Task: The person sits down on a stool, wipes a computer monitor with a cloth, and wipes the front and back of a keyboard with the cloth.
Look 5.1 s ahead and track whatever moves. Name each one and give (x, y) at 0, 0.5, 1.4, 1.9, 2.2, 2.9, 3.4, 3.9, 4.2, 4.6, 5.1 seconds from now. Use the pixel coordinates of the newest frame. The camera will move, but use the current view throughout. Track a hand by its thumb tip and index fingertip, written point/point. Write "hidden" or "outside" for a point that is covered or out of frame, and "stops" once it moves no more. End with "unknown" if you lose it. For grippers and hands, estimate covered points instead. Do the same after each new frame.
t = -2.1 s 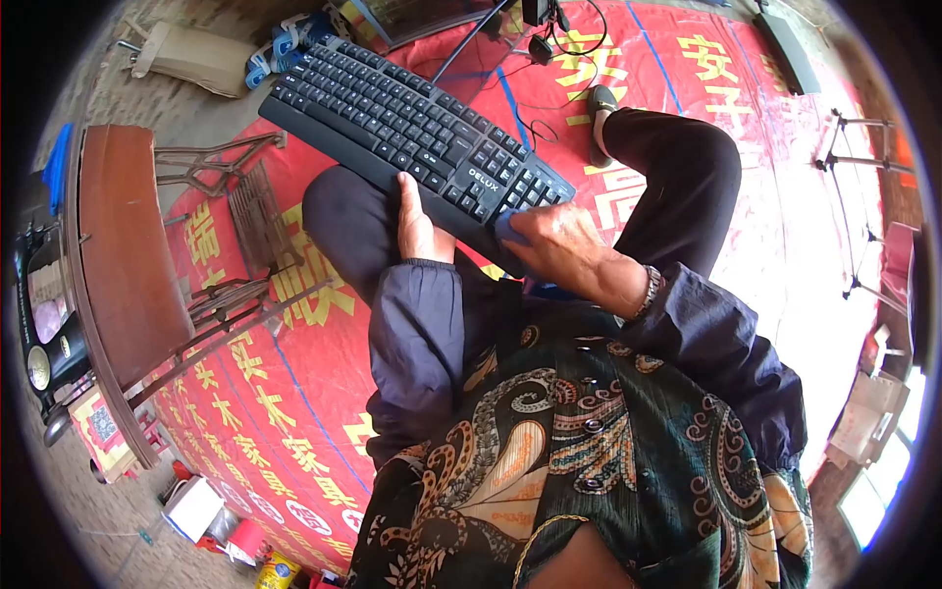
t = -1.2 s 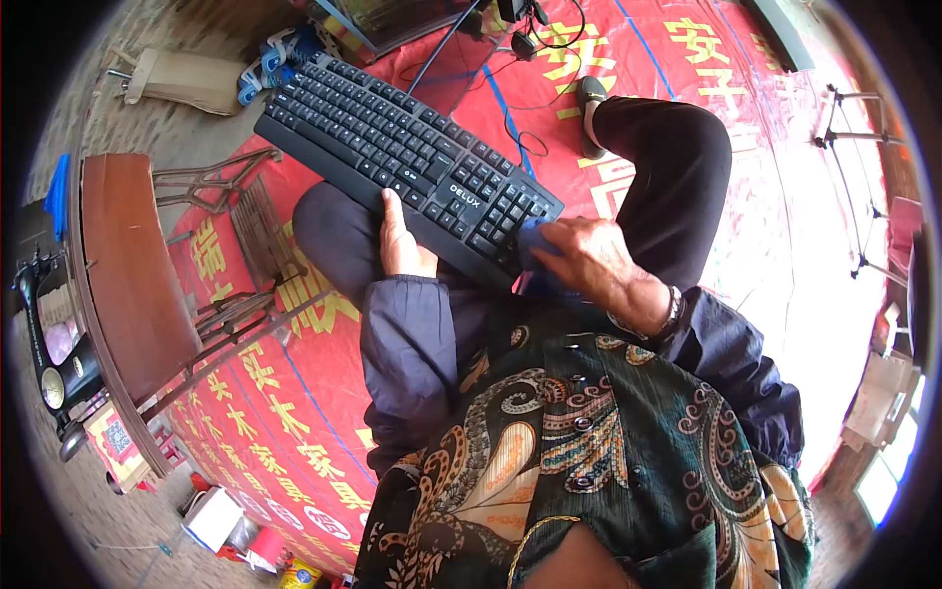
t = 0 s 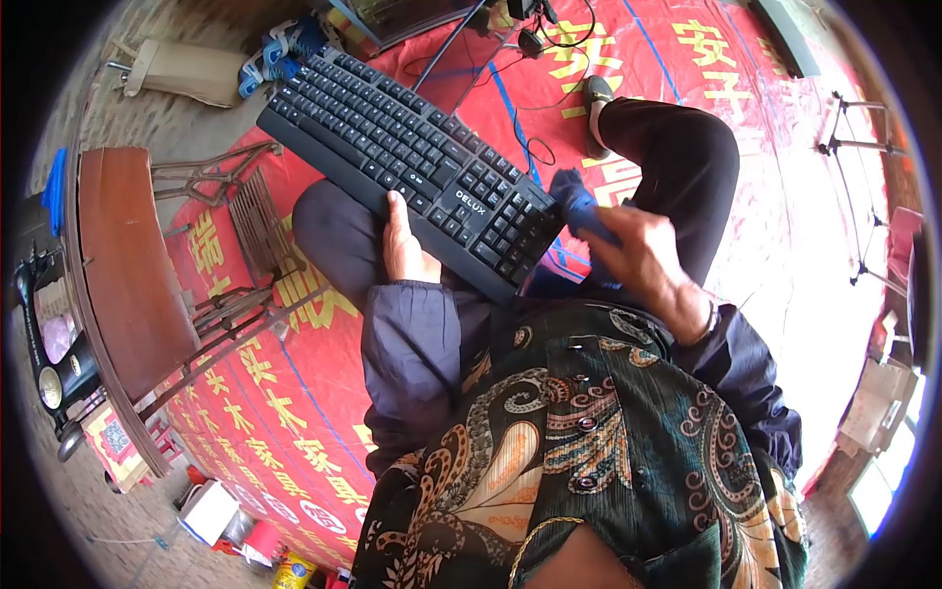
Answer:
black computer keyboard: (411, 159) (410, 159) (419, 160) (433, 170) (426, 172) (412, 168) stops
blue cleaning cloth: (581, 211) (580, 217) (579, 248) (604, 227) (601, 247) (479, 301) (483, 262) (488, 266) (487, 266) (481, 265) (464, 279)
left hand: (386, 193)/(407, 184) (386, 194)/(409, 183) (386, 198)/(408, 190) (399, 199)/(416, 195) (393, 202)/(414, 199) (374, 214)/(427, 194) (394, 242)/(396, 208) (435, 266)/(391, 212) (436, 255)/(394, 208) (427, 235)/(396, 210) (393, 228)/(395, 215)
right hand: (583, 238)/(591, 224) (579, 246)/(579, 232) (580, 260)/(588, 260) (606, 237)/(612, 232) (603, 247)/(604, 240) (479, 283)/(474, 289) (511, 211)/(496, 220) (514, 240)/(509, 241) (512, 255)/(506, 247) (507, 261)/(504, 251) (492, 309)/(488, 284)

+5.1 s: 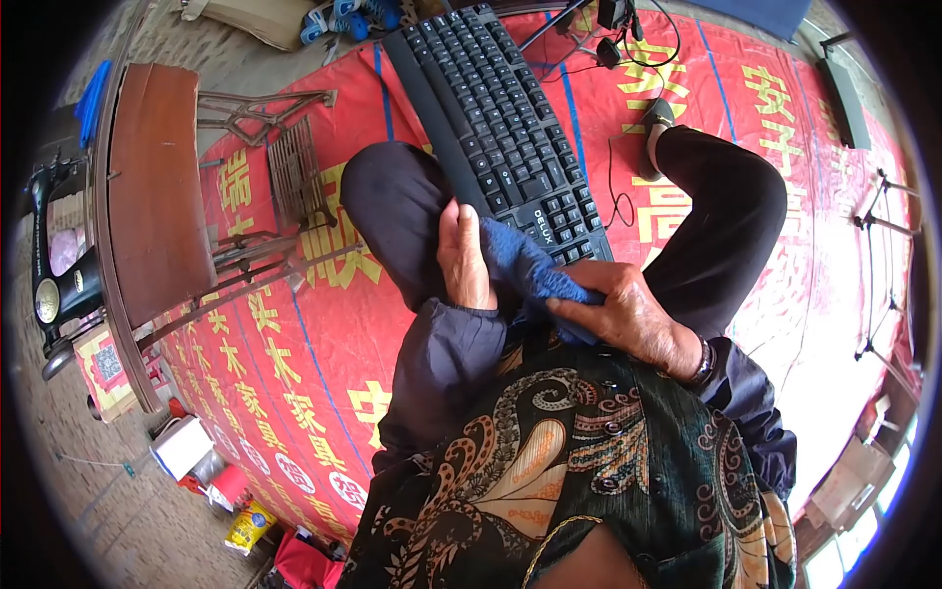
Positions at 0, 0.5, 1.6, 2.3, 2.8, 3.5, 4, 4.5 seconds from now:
blue cleaning cloth: (533, 274) (539, 274) (536, 257) (543, 271) (548, 225) (536, 225) stops
left hand: (469, 206)/(469, 193) (486, 220)/(471, 191) (506, 257)/(506, 232) (471, 230)/(473, 198) (477, 208)/(458, 181) (463, 184)/(497, 180) stops
right hand: (558, 309)/(556, 284) (560, 297)/(559, 268) (544, 280)/(539, 224) (563, 271)/(563, 235) (553, 245)/(553, 205) (552, 263)/(552, 235) (539, 254)/(525, 211) (542, 255)/(524, 215)

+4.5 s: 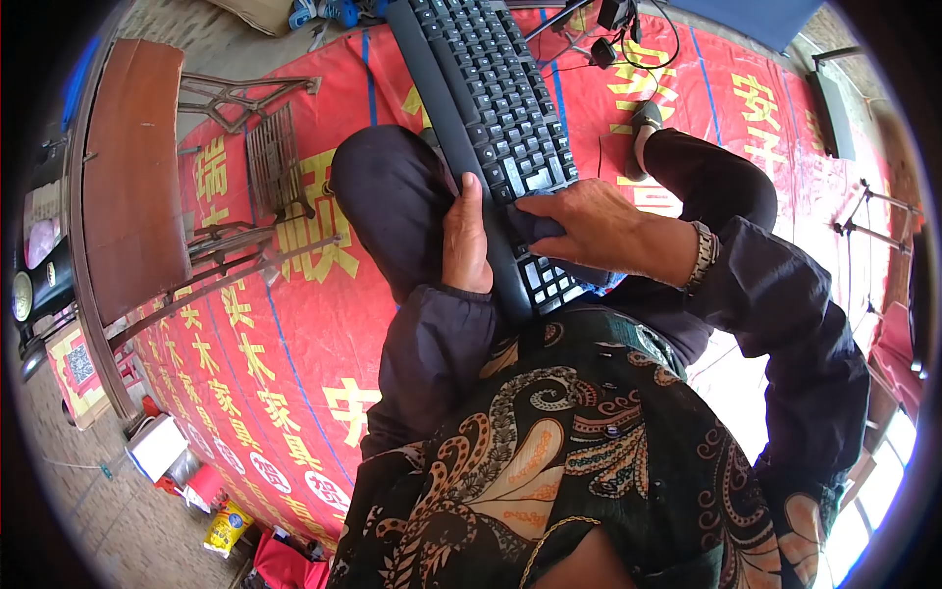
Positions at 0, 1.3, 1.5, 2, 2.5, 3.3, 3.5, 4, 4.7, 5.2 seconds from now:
black computer keyboard: (497, 138) (501, 141) (502, 143) (503, 144) (502, 143) (513, 142) (507, 137) (521, 127) (635, 132) (655, 145)
blue cleaning cloth: (539, 225) (595, 251) (579, 227) (582, 248) (607, 279) (653, 160) (598, 122) (674, 76) (771, 53) (813, 117)
left hand: (468, 173)/(499, 167) (465, 173)/(500, 169) (464, 176)/(498, 172) (463, 176)/(496, 173) (465, 175)/(498, 167) (472, 160)/(497, 158) (471, 161)/(492, 159) (488, 166)/(497, 159) (600, 224)/(593, 201) (608, 239)/(597, 227)
right hand: (544, 249)/(526, 208) (603, 287)/(590, 262) (585, 266)/(570, 241) (589, 286)/(574, 262) (603, 295)/(588, 264) (641, 143)/(628, 117) (583, 126)/(574, 108) (656, 53)/(644, 30) (769, 26)/outside (807, 81)/(790, 59)

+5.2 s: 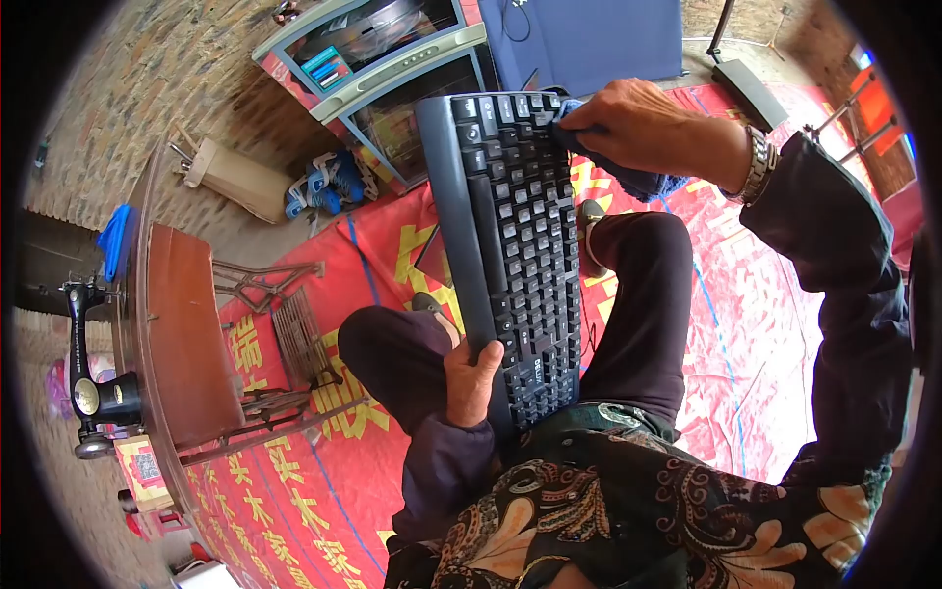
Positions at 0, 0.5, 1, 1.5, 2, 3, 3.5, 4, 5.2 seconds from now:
black computer keyboard: (515, 262) (515, 256) (514, 258) (476, 262) (471, 268) (485, 274) (496, 267) (452, 267) (457, 276)
blue cleaning cloth: (611, 158) (635, 150) (640, 171) (654, 255) (636, 255) (591, 289) (595, 269) (568, 258) (567, 285)
left hand: (498, 340)/(501, 335) (495, 335)/(503, 322) (486, 336)/(497, 323) (452, 323)/(464, 311) (451, 322)/(462, 309) (475, 320)/(477, 311) (484, 316)/(487, 305) (406, 316)/(426, 307) (400, 317)/(425, 284)
right hand: (585, 138)/(572, 129) (619, 119)/(601, 100) (621, 145)/(614, 136) (657, 234)/(651, 216) (639, 240)/(631, 222) (599, 279)/(590, 252) (608, 255)/(601, 228) (570, 224)/(558, 216) (538, 254)/(522, 257)

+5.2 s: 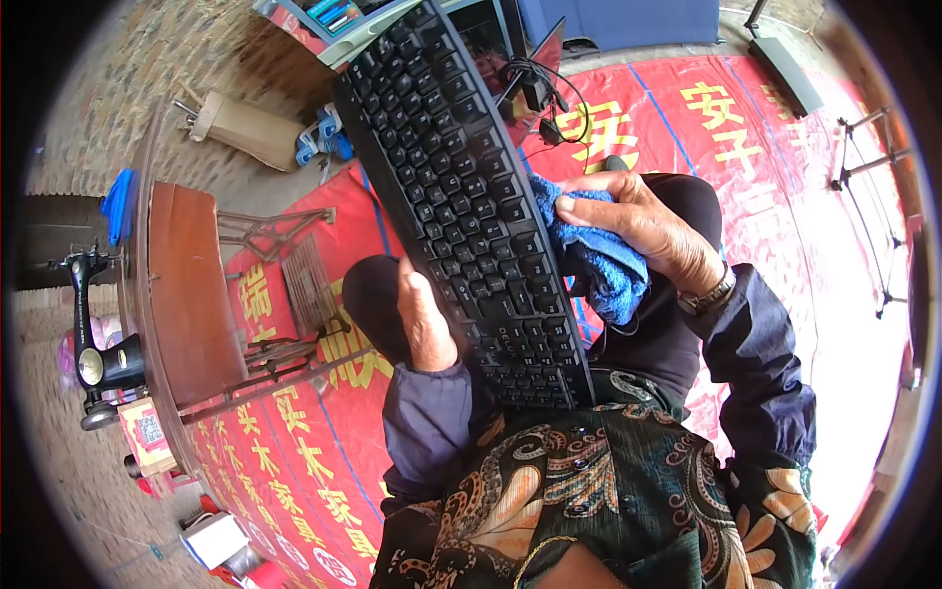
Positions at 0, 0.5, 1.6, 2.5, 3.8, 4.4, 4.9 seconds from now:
black computer keyboard: (468, 228) (454, 241) (399, 234) (403, 226) (463, 223) (458, 244) (419, 235)
blue cleaning cloth: (592, 247) (568, 263) (622, 306) (539, 212) (556, 157) (541, 78) (520, 200)
left hand: (403, 272)/(433, 235) (376, 225)/(424, 199) (407, 207)/(453, 186) (442, 267)/(510, 286) (420, 266)/(553, 253) (412, 195)/(550, 239) (397, 238)/(523, 249)
right hand: (562, 209)/(542, 211) (532, 227)/(513, 218) (625, 278)/(607, 271) (544, 239)/(532, 187) (557, 131)/(545, 105) (526, 68)/(512, 8) (521, 225)/(507, 168)

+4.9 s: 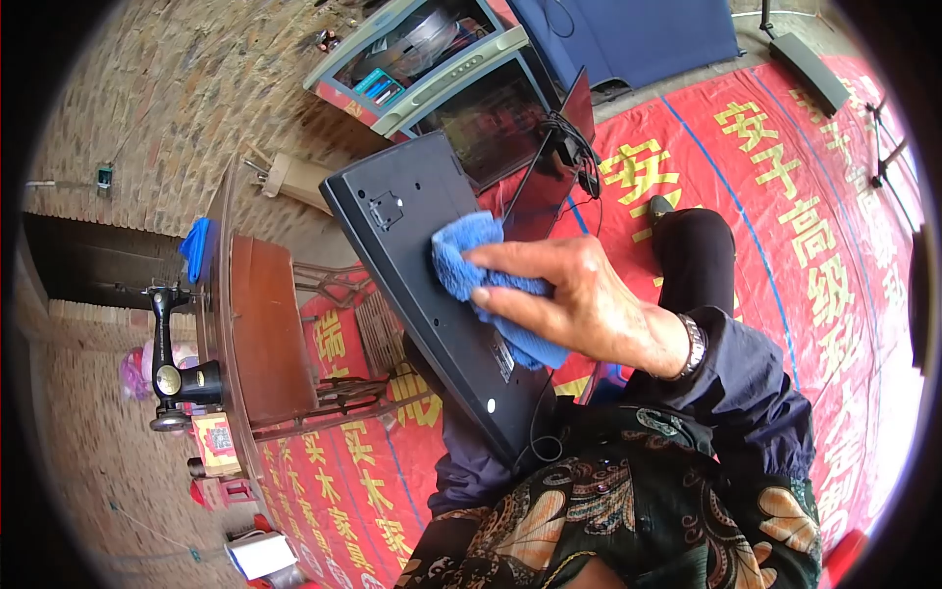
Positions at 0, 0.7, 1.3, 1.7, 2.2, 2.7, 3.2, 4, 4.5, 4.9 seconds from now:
black computer keyboard: (442, 297) (456, 294) (449, 296) (406, 306) (400, 306) (429, 282) (406, 313) (410, 306) (408, 308) hidden
blue cleaning cloth: (486, 277) (512, 207) (504, 205) (477, 353) (495, 359) (473, 231) (529, 354) (482, 270) (530, 321) (489, 274)
left hand: (425, 300)/(525, 305) (464, 307)/(541, 318) (476, 287)/(531, 307) (518, 364)/(555, 365) (486, 307)/(503, 297) (479, 215)/(503, 208) (451, 292)/(477, 285) (460, 152)/(477, 136) (475, 271)/(485, 242) unknown
right hand: (487, 295)/(475, 255) (498, 190)/(496, 165) (478, 183)/(475, 161) (487, 376)/(471, 350) (506, 394)/(489, 370) (464, 224)/(456, 192) (540, 377)/(527, 361) (463, 260)/(456, 236) (530, 346)/(521, 330) (468, 254)/(462, 230)

